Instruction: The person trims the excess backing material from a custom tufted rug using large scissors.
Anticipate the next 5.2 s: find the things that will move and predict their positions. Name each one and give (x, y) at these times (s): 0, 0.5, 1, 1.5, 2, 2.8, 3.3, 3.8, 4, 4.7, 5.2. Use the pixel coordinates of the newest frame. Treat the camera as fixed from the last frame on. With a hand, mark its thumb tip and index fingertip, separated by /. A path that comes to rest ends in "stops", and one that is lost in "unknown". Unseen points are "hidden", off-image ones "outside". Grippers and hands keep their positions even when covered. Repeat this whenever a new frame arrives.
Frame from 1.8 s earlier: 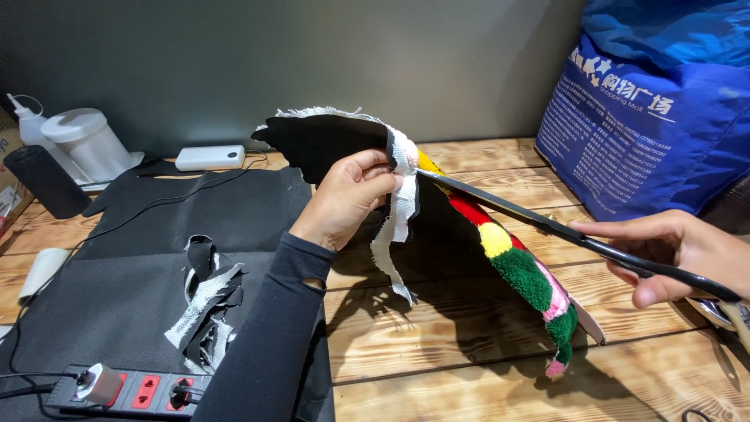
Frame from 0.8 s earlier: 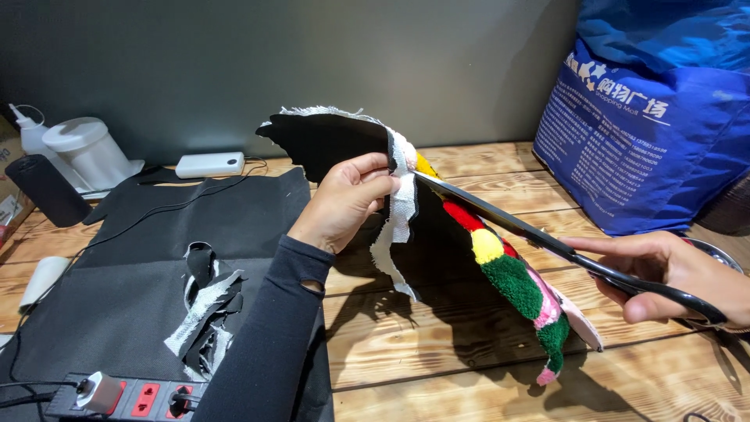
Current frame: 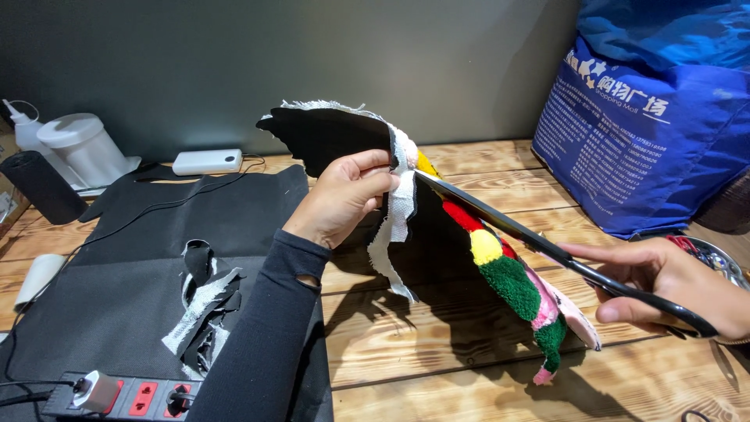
large black scissors: (546, 246) (559, 280) (504, 328) (498, 294) (490, 291) (496, 287) (497, 292) (496, 293) stops
colorful tufted rug: (448, 223) (448, 220) (437, 244) (425, 250) (423, 246) (428, 245) (427, 245) (425, 244) (425, 244) (427, 245) (432, 244)
left hand: (397, 176)/(409, 160) (397, 181)/(403, 167) (371, 194)/(376, 190) (359, 230)/(364, 217) (360, 226)/(365, 215) (361, 227)/(368, 215) (360, 227)/(368, 213) (360, 225)/(369, 213) (359, 225)/(368, 212) (363, 227)/(372, 214) (366, 227)/(376, 212)
right hand: (594, 316)/(567, 253) (640, 373)/(590, 292) outside/(552, 366) (543, 378)/(521, 303) (540, 373)/(514, 296) (534, 375)/(516, 292) (537, 381)/(512, 297) (537, 378)/(512, 298) (542, 378)/(519, 303) (553, 373)/(522, 309) (540, 373)/(512, 307)

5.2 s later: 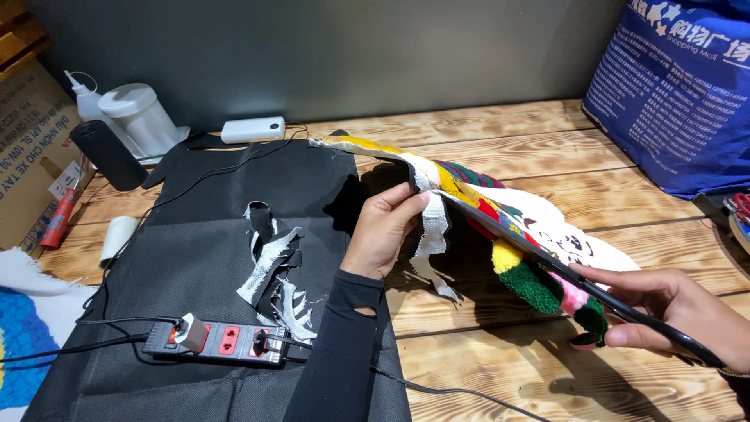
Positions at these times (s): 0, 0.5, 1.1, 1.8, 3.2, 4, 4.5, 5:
large black scissors: (557, 265) (546, 272) (550, 276) stops
left hand: (425, 196)/(433, 181) (426, 195)/(433, 177) (427, 198)/(437, 182) (428, 200)/(437, 181) (428, 190)/(438, 193) (432, 193)/(442, 195) stops
right hand: (605, 338)/(572, 273) (587, 349)/(566, 281) (619, 342)/(571, 284) (601, 355)/(565, 283) (602, 359)/(570, 290) (594, 355)/(562, 285) (586, 352)/(563, 289) (597, 353)/(567, 288)

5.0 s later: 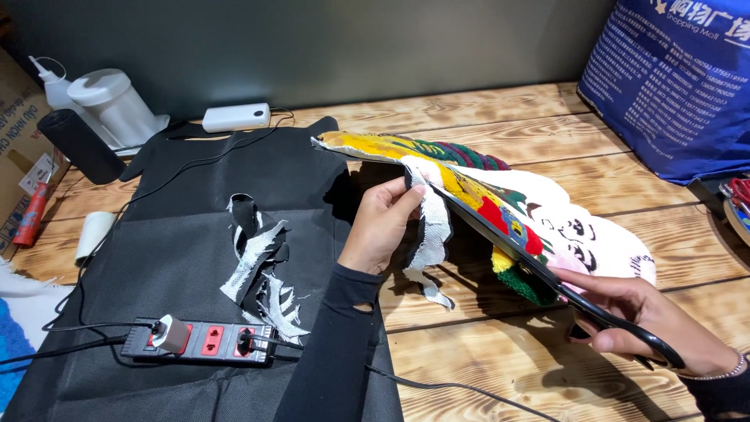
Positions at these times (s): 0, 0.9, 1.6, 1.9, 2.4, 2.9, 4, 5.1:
left hand: (423, 188)/(436, 185) (425, 190)/(437, 191) (426, 192)/(438, 192) (424, 192)/(437, 187) (426, 194)/(438, 191) (427, 194)/(438, 191) (432, 198)/(439, 200) (431, 202)/(438, 206)
right hand: (588, 342)/(558, 277) (580, 344)/(557, 281) (602, 346)/(553, 277) (607, 343)/(553, 279) (585, 351)/(545, 276) (585, 356)/(552, 285) (587, 360)/(557, 285) (591, 355)/(566, 285)

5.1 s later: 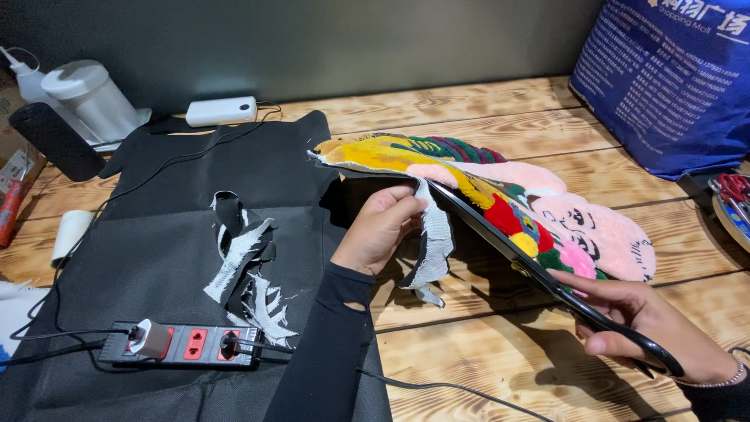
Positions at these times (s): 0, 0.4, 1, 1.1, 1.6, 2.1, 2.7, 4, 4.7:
large black scissors: (536, 270) (535, 272) (535, 271) (533, 271) (527, 269) (523, 261) (526, 255) (534, 259) (521, 270)
left hand: (424, 200)/(431, 204) (419, 197)/(428, 204) (402, 180)/(401, 171) (406, 181)/(402, 172) (408, 186)/(405, 169) (406, 188)/(404, 165) (403, 189)/(403, 166) (405, 193)/(407, 171) (411, 194)/(413, 170)
right hand: (582, 350)/(557, 282) (596, 364)/(559, 287) (593, 360)/(562, 287) (588, 358)/(558, 285) (574, 352)/(550, 279) (570, 342)/(543, 271) (583, 326)/(544, 261) (599, 316)/(548, 264) (561, 338)/(539, 281)

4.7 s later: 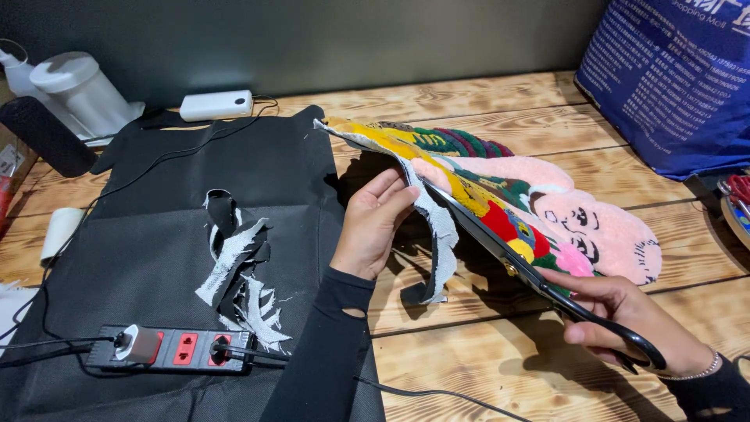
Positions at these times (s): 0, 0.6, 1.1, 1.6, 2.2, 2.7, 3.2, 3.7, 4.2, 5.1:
large black scissors: (523, 268) (519, 277) (517, 277) (518, 283) (516, 288) (517, 288) (517, 291) (513, 297) (509, 307) (518, 313)
left hand: (413, 190)/(415, 166) (417, 192)/(419, 167) (424, 193)/(427, 168) (431, 194)/(433, 169) (432, 197)/(434, 173) (437, 200)/(439, 172) (442, 202)/(445, 172) (446, 207)/(442, 175) (436, 189)/(440, 183) (428, 193)/(433, 189)
right hand: (562, 338)/(541, 280) (588, 357)/(542, 290) (571, 363)/(539, 288) (573, 370)/(539, 296) (574, 377)/(541, 302) (571, 375)/(540, 301) (573, 376)/(536, 311) (552, 382)/(535, 320) (558, 397)/(530, 327) (569, 408)/(540, 334)

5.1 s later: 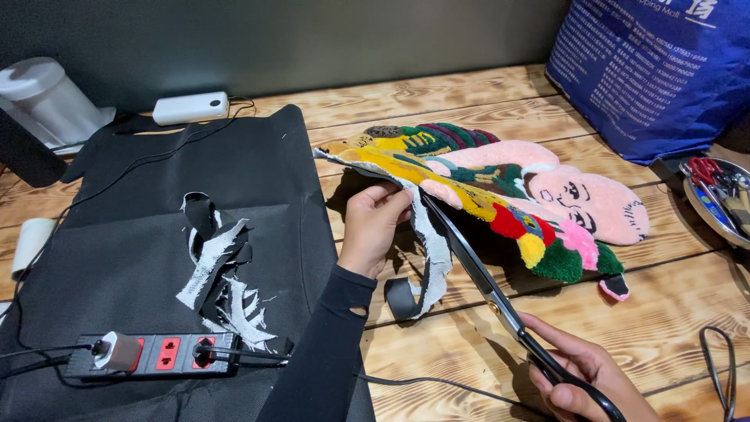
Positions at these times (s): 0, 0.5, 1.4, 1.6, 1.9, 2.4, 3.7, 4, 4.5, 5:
large black scissors: (502, 305) (497, 295) (496, 291) (497, 290) (503, 287) (530, 278) (534, 246) (533, 245) (527, 242) (528, 238)
colorful tufted rug: (484, 186) (483, 186) (484, 184) (483, 184) (482, 184) (484, 186) (467, 186) stops
left hand: (409, 191)/(414, 186) (412, 190)/(418, 185) (414, 191)/(420, 186) (414, 191)/(420, 187) (415, 187)/(419, 187) (417, 189)/(421, 187) (404, 179)/(409, 172) (401, 180)/(405, 172) stops
right hand: (554, 395)/(524, 324) (548, 373)/(519, 311) (527, 368)/(513, 309) (546, 374)/(518, 307) (553, 376)/(528, 306) (562, 369)/(549, 285) (600, 331)/(558, 256) (579, 322)/(551, 254) (607, 320)/(550, 250) (594, 315)/(549, 249)

